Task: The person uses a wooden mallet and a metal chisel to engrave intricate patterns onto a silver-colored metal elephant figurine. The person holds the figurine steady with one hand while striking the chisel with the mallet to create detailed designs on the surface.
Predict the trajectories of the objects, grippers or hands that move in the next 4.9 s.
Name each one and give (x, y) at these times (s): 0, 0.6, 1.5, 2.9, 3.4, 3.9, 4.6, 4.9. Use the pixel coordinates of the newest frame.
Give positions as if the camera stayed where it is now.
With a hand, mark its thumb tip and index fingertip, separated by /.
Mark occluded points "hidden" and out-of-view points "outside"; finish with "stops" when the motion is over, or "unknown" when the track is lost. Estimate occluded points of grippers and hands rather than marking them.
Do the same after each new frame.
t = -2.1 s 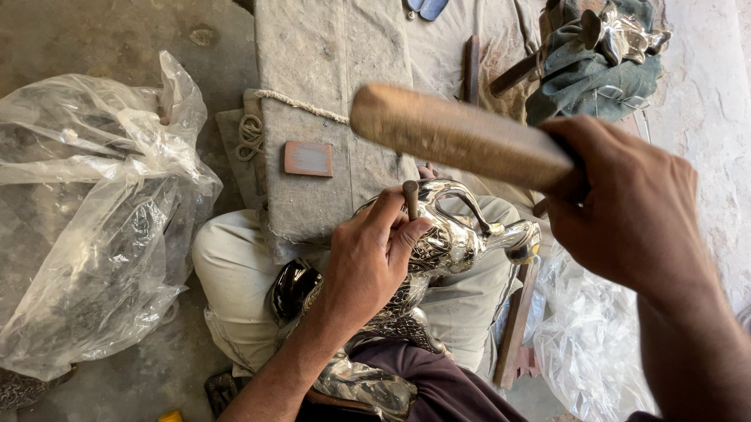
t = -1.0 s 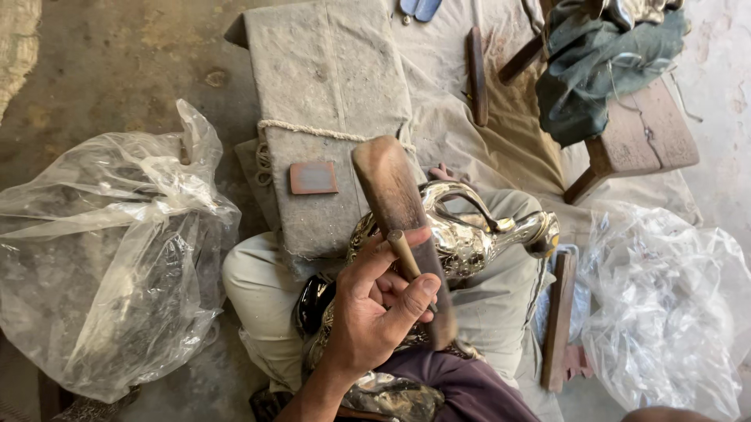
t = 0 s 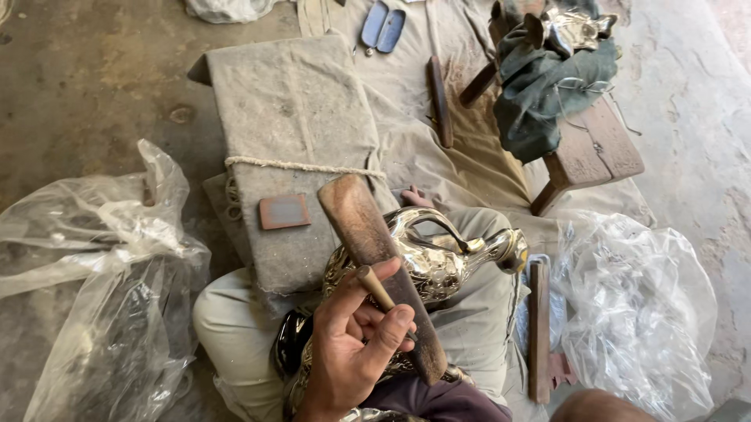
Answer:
wooden mallet stick: (381, 272) (344, 235) (546, 159) (496, 131) (488, 91) (471, 98) (467, 89) (483, 147)
small metal chisel: (385, 300) (355, 272) (364, 241) (381, 234) (373, 232) (374, 238) stops
left hand: (405, 309)/(398, 266) (376, 280)/(369, 238) (382, 248)/(369, 235) (394, 252)/(385, 233) (388, 244)/(379, 236) (391, 251)/(382, 247) stops
right hand: (371, 401)/(359, 305) (397, 351)/(417, 240) (540, 238)/(549, 189) (519, 161)/(493, 119) (505, 151)/(505, 99) (493, 147)/(472, 113) (487, 149)/(481, 104) (486, 139)/(454, 116)

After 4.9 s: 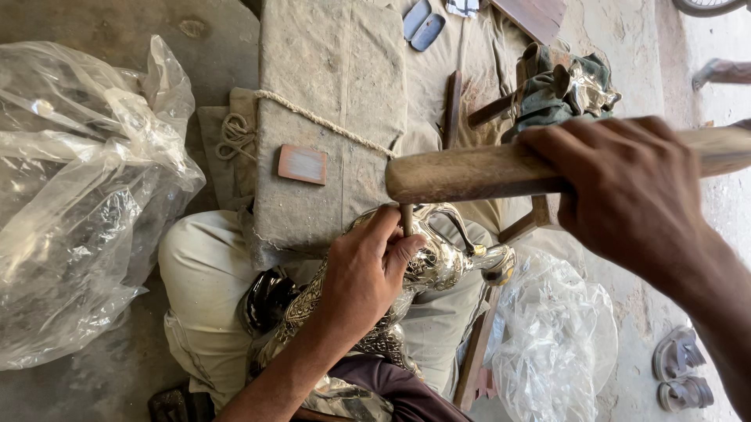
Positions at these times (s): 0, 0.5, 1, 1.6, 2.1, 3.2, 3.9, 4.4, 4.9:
wooden mallet stick: (552, 168) (536, 167) (535, 144) (531, 164) (511, 141) (483, 124) (515, 172) (519, 167) (463, 179)
small metal chisel: (407, 224) (406, 227) (401, 217) (405, 228) (395, 218) (388, 220) (388, 233) (385, 235) hidden
left hand: (425, 238)/(410, 228) (422, 233)/(410, 225) (421, 234)/(404, 232) (422, 235)/(412, 220) (418, 236)/(401, 233) (411, 234)/(395, 238) (408, 241)/(398, 238) stops
right hand: (557, 161)/(536, 129) (565, 160)/(550, 128) (558, 141)/(546, 102) (561, 157)/(543, 123) (536, 144)/(517, 99) (532, 153)/(516, 104) (531, 164)/(528, 133) (499, 148)/(496, 135) (508, 166)/(516, 147)

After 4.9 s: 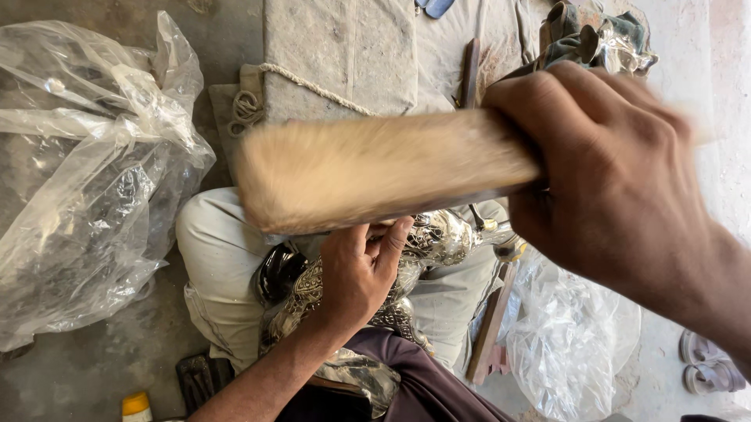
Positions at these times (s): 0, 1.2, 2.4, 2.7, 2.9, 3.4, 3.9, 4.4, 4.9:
wooden mallet stick: (458, 158) (515, 182) (569, 287) (609, 297) (580, 258) (544, 265) (627, 256) (576, 274) (606, 267)
small metal chisel: hidden hidden (439, 199) (481, 227) (482, 232) stops
left hand: (406, 227)/(399, 221) (401, 237)/(394, 233) (456, 227)/(439, 213) (476, 256)/(489, 217) (476, 254)/(490, 222) (474, 249)/(485, 221) (472, 253)/(478, 224) (464, 246)/(486, 226) (455, 238)/(476, 226)
right hand: (506, 144)/(513, 123) (462, 149)/(482, 148) (536, 310)/(545, 309) (543, 319)/(560, 303) (548, 299)/(583, 272) (558, 283)/(579, 266) (567, 275)/(588, 262) (541, 280)/(556, 262) (544, 282)/(560, 268)

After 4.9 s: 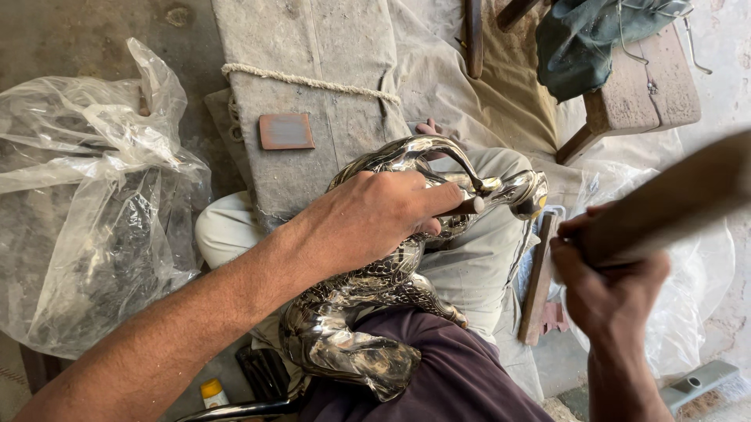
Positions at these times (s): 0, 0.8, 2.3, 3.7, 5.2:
wooden mallet stick: (651, 213) (567, 220) (564, 229) (620, 242) (600, 225)
small metal chisel: (459, 207) (460, 210) (466, 214) (466, 221) (464, 211)
right hand: (569, 242)/(590, 223) (562, 239)/(579, 221) (550, 242)/(570, 226) (546, 259)/(568, 240) (546, 249)/(570, 227)

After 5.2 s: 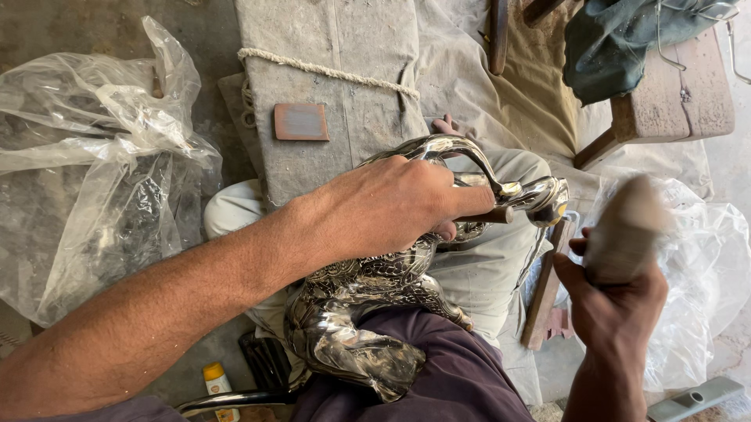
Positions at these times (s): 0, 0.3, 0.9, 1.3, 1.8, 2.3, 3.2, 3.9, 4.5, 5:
wooden mallet stick: (622, 238) (659, 260) (639, 250) (560, 252) (600, 266) (556, 260) (634, 255) (601, 267) (609, 238) (628, 204)
small metal chisel: (483, 216) (484, 224) (484, 226) (481, 230) (478, 227) (478, 237) (478, 227) (481, 230) (484, 194) (429, 168)
left hand: (454, 222)/(485, 198) (451, 215)/(482, 208) (442, 207)/(481, 206) (449, 217)/(465, 211) (446, 217)/(481, 209) (449, 220)/(475, 218) (449, 218)/(488, 208) (454, 213)/(480, 209) (447, 173)/(484, 187) (422, 198)/(429, 172)
right hand: (562, 259)/(589, 237) (558, 253)/(589, 238) (554, 265)/(587, 241) (540, 263)/(570, 252) (556, 264)/(587, 242) (546, 267)/(574, 254) (546, 265)/(582, 248) (548, 265)/(583, 252) (564, 271)/(593, 250) (572, 245)/(608, 220)

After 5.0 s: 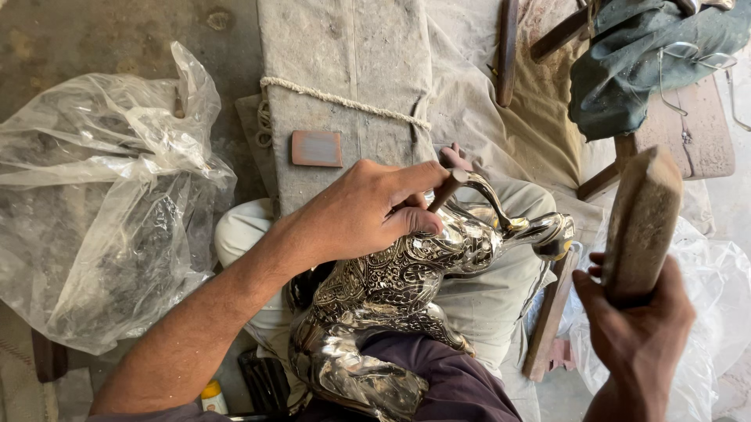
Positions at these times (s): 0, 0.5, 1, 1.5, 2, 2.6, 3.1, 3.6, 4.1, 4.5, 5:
wooden mallet stick: (637, 234) (668, 232) (580, 251) (662, 254) (632, 251) (621, 253) (720, 275) (584, 239) (580, 241) (608, 206) (586, 181)
small metal chisel: (445, 193) (466, 211) (454, 209) (489, 223) (487, 222) (479, 212) (479, 214) (484, 220) (458, 212) (446, 236) (439, 229)
left hand: (437, 222)/(444, 197) (451, 233)/(464, 211) (457, 234)/(467, 200) (478, 245)/(479, 214) (471, 244)/(480, 214) (475, 239)/(482, 204) (477, 244)/(472, 212) (479, 244)/(488, 207) (477, 232)/(462, 205) (468, 245)/(459, 236) (462, 239)/(456, 224)
right hand: (581, 273)/(617, 250) (606, 247)/(636, 222) (587, 276)/(608, 244) (596, 283)/(631, 258) (578, 286)/(609, 256) (576, 283)/(607, 256) (617, 284)/(668, 246) (594, 275)/(607, 240) (565, 278)/(585, 246) (647, 222)/(677, 176) (640, 213)/(643, 181)

